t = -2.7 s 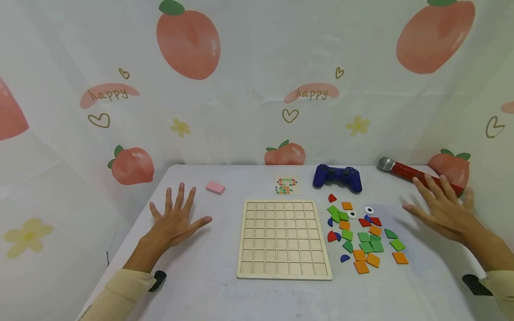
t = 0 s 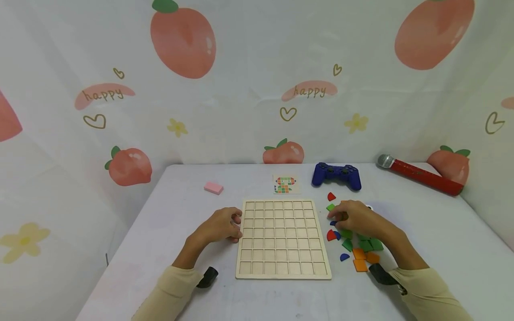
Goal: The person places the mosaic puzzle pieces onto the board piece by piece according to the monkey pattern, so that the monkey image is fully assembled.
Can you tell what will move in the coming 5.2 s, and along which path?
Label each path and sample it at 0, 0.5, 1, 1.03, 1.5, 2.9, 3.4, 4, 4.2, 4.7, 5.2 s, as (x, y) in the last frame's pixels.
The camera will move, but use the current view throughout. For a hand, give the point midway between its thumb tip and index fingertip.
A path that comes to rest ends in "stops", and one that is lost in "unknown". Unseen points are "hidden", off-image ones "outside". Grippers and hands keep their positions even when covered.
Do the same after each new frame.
blue semicircle piece: (333, 224) (332, 225) (331, 224) (331, 224) (320, 223) (308, 222) stops
right hand: (329, 226) (330, 229) (328, 229) (328, 228) (317, 225) (310, 222) (335, 216) (347, 225) (346, 226) (348, 225) (345, 228)

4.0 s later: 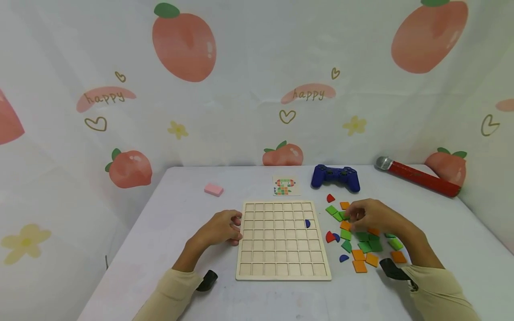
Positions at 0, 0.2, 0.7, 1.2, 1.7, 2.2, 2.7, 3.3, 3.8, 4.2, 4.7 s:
orange square piece: (346, 226) (346, 226) (347, 225) (345, 226) (346, 223) (326, 223) (305, 224) (300, 223) stops
right hand: (346, 226) (345, 227) (347, 226) (345, 229) (345, 227) (324, 227) (303, 227) (297, 226) (299, 225) (317, 209) (328, 201)

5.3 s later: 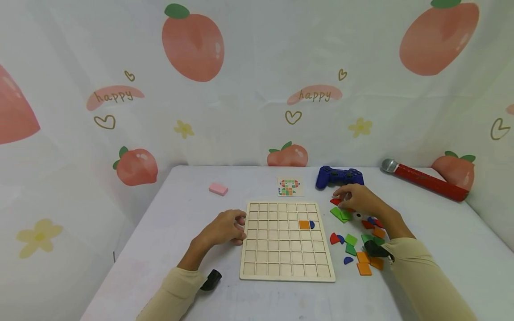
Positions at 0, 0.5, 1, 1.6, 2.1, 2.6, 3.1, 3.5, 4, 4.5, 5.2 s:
red quarter-circle piece: (336, 202) (334, 202) (330, 203) (312, 209) (302, 214) stops
right hand: (334, 203) (332, 203) (328, 205) (310, 212) (299, 216) (299, 217) (304, 220) (319, 233) (329, 239) (327, 241) (332, 238)

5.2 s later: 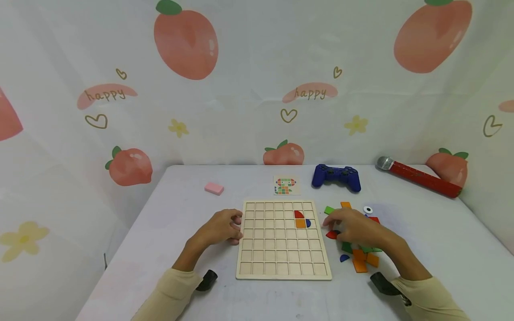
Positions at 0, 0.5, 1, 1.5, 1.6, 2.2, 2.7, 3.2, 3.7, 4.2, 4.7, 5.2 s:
red quarter-circle piece: (331, 235) (329, 235) (329, 235) (322, 231) (318, 232) (301, 232) stops
right hand: (328, 236) (325, 238) (326, 241) (317, 235) (313, 235) (297, 236) (298, 234) (302, 232) (330, 239) (360, 244) (366, 249) (379, 250)

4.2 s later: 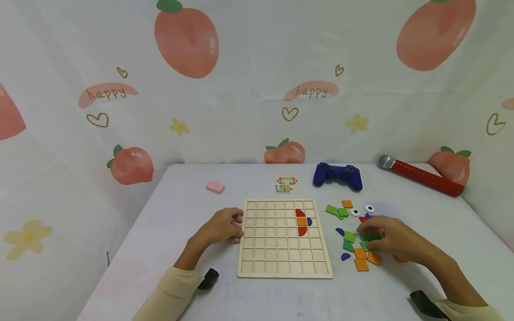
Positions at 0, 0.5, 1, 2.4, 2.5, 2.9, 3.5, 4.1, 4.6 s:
green square piece: hidden (378, 244) (384, 246) (332, 233) (325, 232) (304, 231) (292, 231) stops
right hand: (361, 243) (367, 248) (381, 249) (330, 236) (322, 235) (301, 234) (289, 235) (292, 232) (321, 213)

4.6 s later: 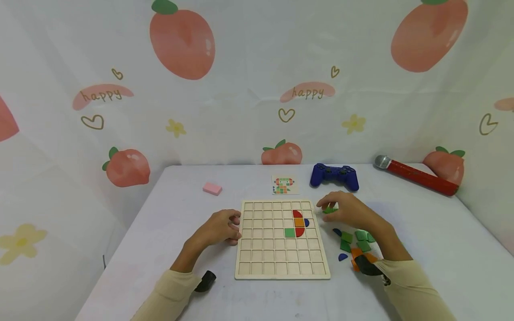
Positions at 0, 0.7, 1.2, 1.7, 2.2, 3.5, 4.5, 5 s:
white round eye piece: (351, 212) (351, 212) (352, 211) (351, 211) (329, 209) (289, 222) stops
right hand: (318, 214) (346, 212) (350, 214) (348, 214) (327, 212) (287, 224) (290, 222) (314, 215)

